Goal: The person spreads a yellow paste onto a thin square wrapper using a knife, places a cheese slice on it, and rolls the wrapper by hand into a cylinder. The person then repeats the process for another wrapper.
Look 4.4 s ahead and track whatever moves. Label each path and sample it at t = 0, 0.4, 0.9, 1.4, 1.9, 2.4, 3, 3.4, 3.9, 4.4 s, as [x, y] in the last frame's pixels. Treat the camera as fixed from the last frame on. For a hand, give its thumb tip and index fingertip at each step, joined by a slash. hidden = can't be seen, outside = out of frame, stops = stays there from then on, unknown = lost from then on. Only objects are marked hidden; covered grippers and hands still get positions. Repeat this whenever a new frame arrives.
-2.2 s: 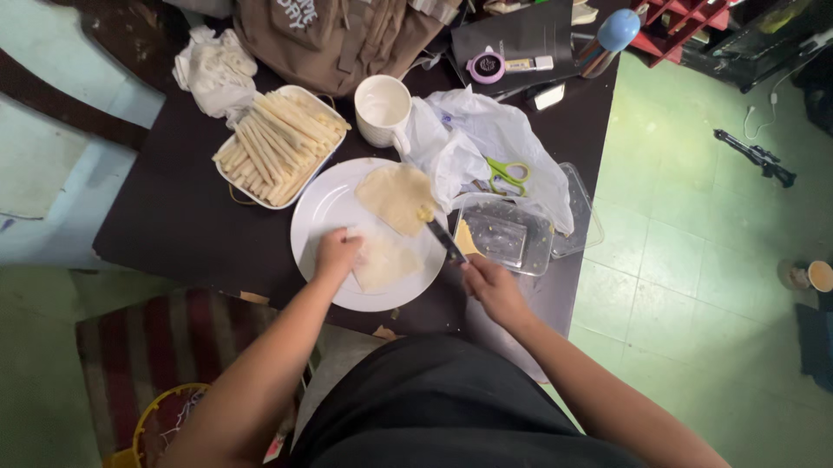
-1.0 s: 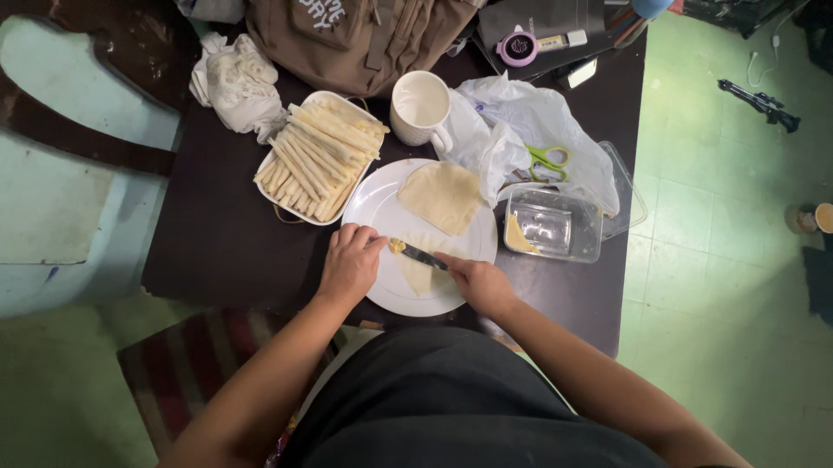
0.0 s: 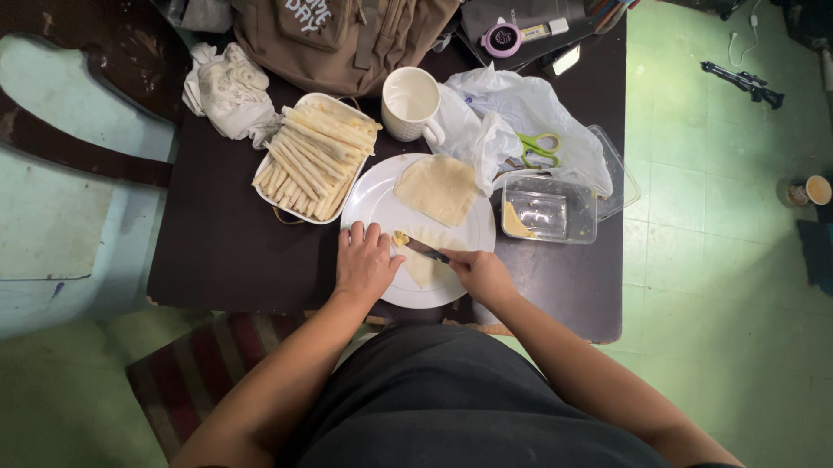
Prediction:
metal table knife: [436, 255] [447, 244] [442, 246] [441, 243] [445, 251] [455, 265] [464, 276] [472, 276] [481, 235] [441, 204]
thin square wrapper: [424, 257] [424, 257] [424, 257] [424, 257] [424, 257] [424, 257] [424, 257] [424, 257] [422, 254] [410, 246]
left hand: [404, 259]/[383, 242] [404, 259]/[384, 244] [404, 258]/[386, 243] [403, 261]/[390, 238] [402, 269]/[388, 236] [399, 270]/[387, 236] [399, 268]/[388, 235] [399, 267]/[388, 234] [396, 269]/[380, 252] [382, 277]/[373, 266]
right hand: [451, 264]/[443, 251] [463, 257]/[456, 242] [464, 256]/[448, 241] [473, 251]/[447, 240] [480, 257]/[449, 248] [488, 274]/[458, 263] [497, 286]/[468, 274] [506, 284]/[479, 274] [499, 254]/[492, 236] [460, 228]/[451, 210]

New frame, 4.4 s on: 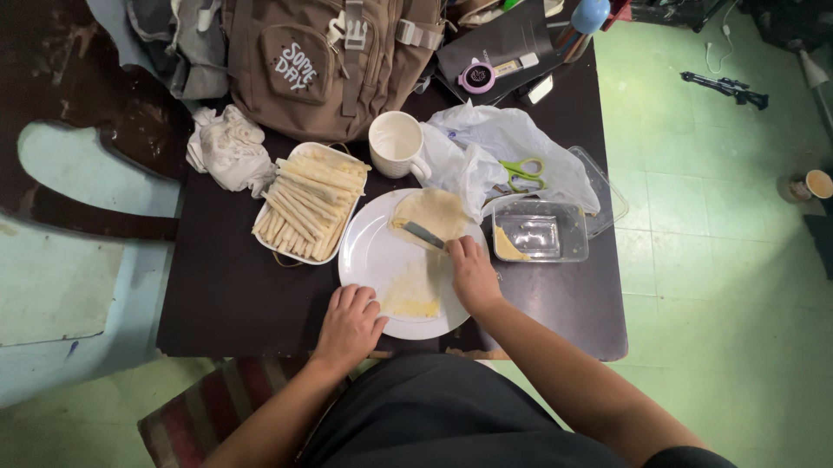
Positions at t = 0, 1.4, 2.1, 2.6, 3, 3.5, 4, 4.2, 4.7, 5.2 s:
metal table knife: [439, 243] [457, 258] stops
left hand: [386, 321]/[376, 311] [379, 311]/[371, 310] [385, 319]/[396, 319] [398, 313]/[394, 312] [399, 310]/[403, 311] [403, 304]/[402, 305] [403, 305]/[404, 302] [405, 305]/[404, 300] [405, 292]/[406, 288] [411, 283]/[404, 297]
right hand: [460, 265]/[449, 248] [434, 320]/[437, 315] [431, 326]/[428, 320] [430, 314]/[432, 310] [433, 312]/[430, 312] [426, 308]/[430, 305] [433, 309]/[428, 304] [426, 305]/[431, 302] [433, 302]/[425, 298] [417, 286]/[419, 280]

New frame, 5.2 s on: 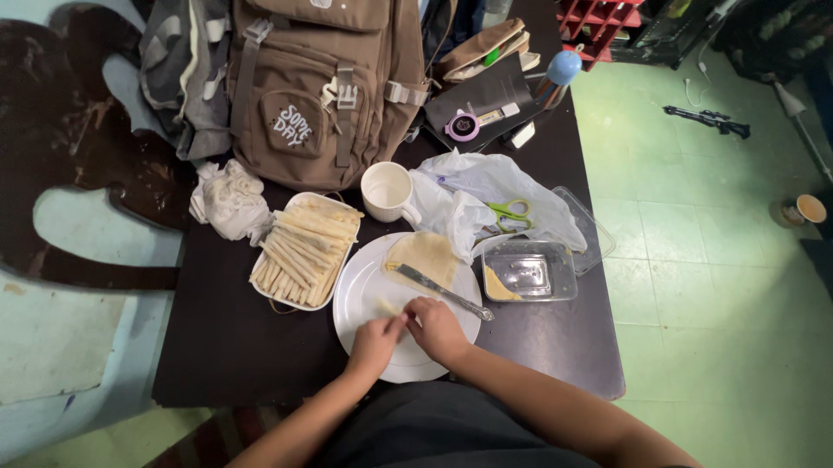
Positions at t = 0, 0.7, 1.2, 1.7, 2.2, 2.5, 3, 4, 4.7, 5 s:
thin square wrapper: [394, 312] [381, 299] [366, 299] [395, 302] [415, 308] [409, 300] [387, 314] [386, 297] [433, 286] [481, 283]
left hand: [403, 318]/[397, 332] [364, 291]/[378, 288] [345, 290]/[363, 282] [377, 291]/[393, 290] [413, 298]/[425, 307] [395, 300]/[427, 294] [334, 270]/[375, 230] [335, 267]/[367, 230] [386, 286]/[396, 251] [347, 280]/[394, 252]
right hand: [408, 321]/[409, 316] [367, 225]/[383, 190] [366, 200]/[380, 207] [439, 318]/[429, 264] [435, 317]/[435, 299] [417, 312]/[420, 301] [404, 333]/[402, 327] [409, 333]/[394, 294] [422, 297]/[429, 246] [463, 280]/[439, 264]

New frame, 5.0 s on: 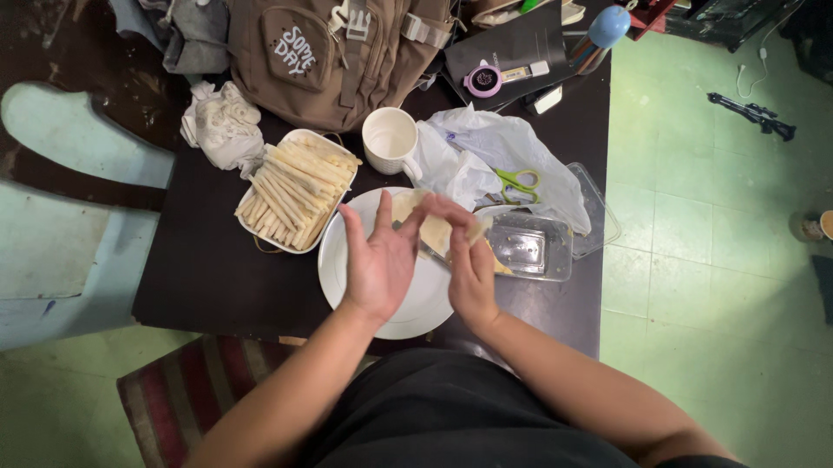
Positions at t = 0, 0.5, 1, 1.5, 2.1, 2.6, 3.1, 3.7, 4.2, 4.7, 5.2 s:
thin square wrapper: [476, 234] [445, 245] [400, 224] [371, 210] [426, 230] [421, 232] [396, 229] [402, 236] [446, 219] [427, 235] [430, 209]
left hand: [335, 209]/[391, 191] [334, 214]/[394, 200] [347, 234]/[367, 225] [349, 285]/[362, 285] [332, 243]/[362, 233] [393, 213]/[413, 200] [413, 229]/[424, 231] [359, 186]/[355, 154] [455, 245]/[449, 212] [433, 217]/[423, 221] [448, 238]/[434, 197]
right hand: [457, 228]/[435, 209] [428, 248]/[418, 255] [430, 215]/[403, 222] [375, 219]/[381, 207] [415, 237]/[395, 243] [439, 223]/[433, 194] [414, 239]/[409, 223] [412, 251]/[403, 235] [474, 162]/[472, 135] [425, 248]/[418, 237] [421, 219]/[447, 168]

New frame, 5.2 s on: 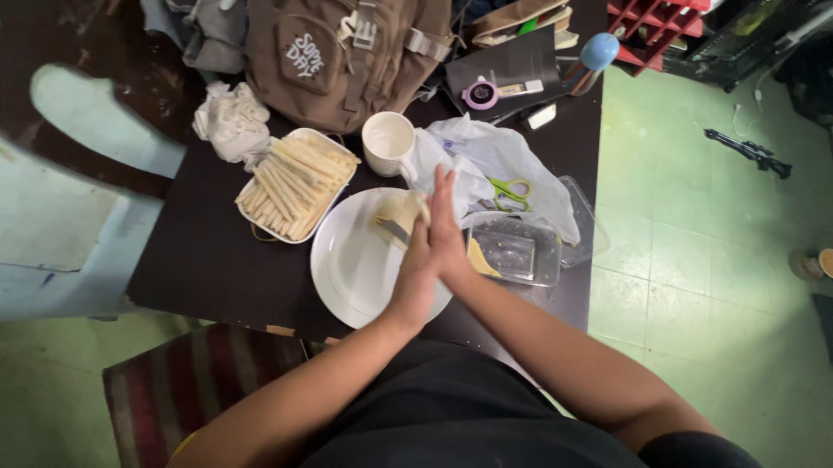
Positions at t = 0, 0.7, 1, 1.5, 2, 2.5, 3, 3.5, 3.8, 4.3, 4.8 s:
metal table knife: [401, 235] [401, 235] [401, 235] [401, 235] [390, 238] [420, 251] [445, 260] [473, 266] [468, 272] [440, 233] [431, 235]
thin square wrapper: [424, 212] [311, 234] [282, 219] [286, 211] [277, 213] stops
thin square wrapper: [398, 216] [398, 216] [398, 216] [398, 216] [398, 216] [398, 216] [428, 233] [432, 251] [410, 244] [403, 261] [369, 261]
left hand: [439, 239]/[429, 202] [297, 226]/[299, 225] [266, 204]/[269, 207] [277, 196]/[258, 184] [318, 246]/[320, 238] [387, 253]/[377, 247] [408, 248]/[402, 244] [401, 237]/[407, 229] [376, 241]/[381, 235] [370, 256]/[378, 250] [342, 264]/[351, 260]
right hand: [415, 221]/[442, 175] [342, 258]/[340, 252] [310, 242]/[311, 239] [308, 233]/[305, 240] [402, 262]/[408, 248] [440, 280]/[439, 268] [454, 283]/[456, 272] [476, 282]/[475, 282] [473, 284]/[473, 285] [440, 251]/[442, 228] [436, 260]/[440, 230]

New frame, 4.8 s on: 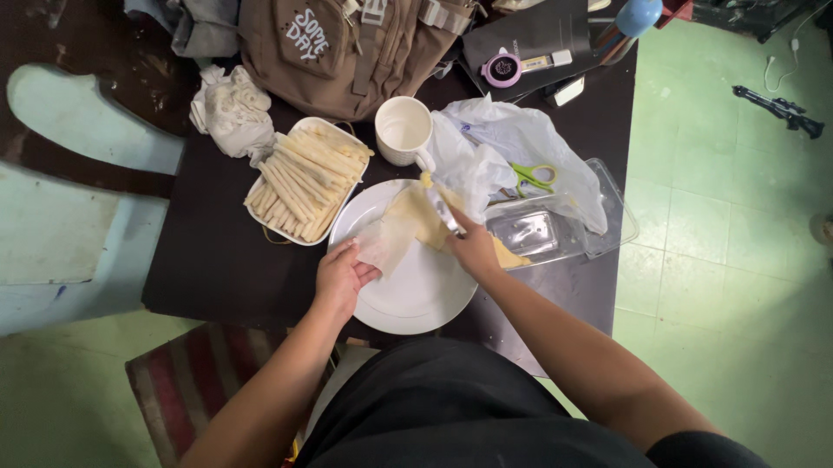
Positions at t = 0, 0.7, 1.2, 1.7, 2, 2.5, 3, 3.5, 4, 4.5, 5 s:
metal table knife: [446, 214] [438, 261] [419, 281] [424, 282] [425, 281] [424, 290] [424, 292] [424, 286] [425, 289] [426, 288] [430, 285]
thin square wrapper: [383, 243] [402, 263] [412, 273] [414, 273] [415, 273] [405, 269] [411, 261] [407, 260] [407, 262] [403, 260] [399, 267]
left hand: [354, 244]/[362, 239] [378, 240]/[392, 247] [377, 247]/[392, 248] [382, 249]/[395, 249] [381, 248]/[395, 249] [371, 244]/[388, 242] [381, 249]/[397, 246] [386, 254]/[397, 249] [387, 259]/[400, 249] [379, 257]/[391, 249] [381, 260]/[388, 247]
right hand: [451, 238]/[453, 206] [450, 272]/[449, 283] [428, 286]/[436, 304] [432, 287]/[440, 307] [432, 285]/[441, 302] [435, 296]/[442, 315] [433, 296]/[438, 320] [432, 291]/[438, 314] [433, 292]/[438, 316] [432, 293]/[438, 316] [438, 290]/[444, 311]

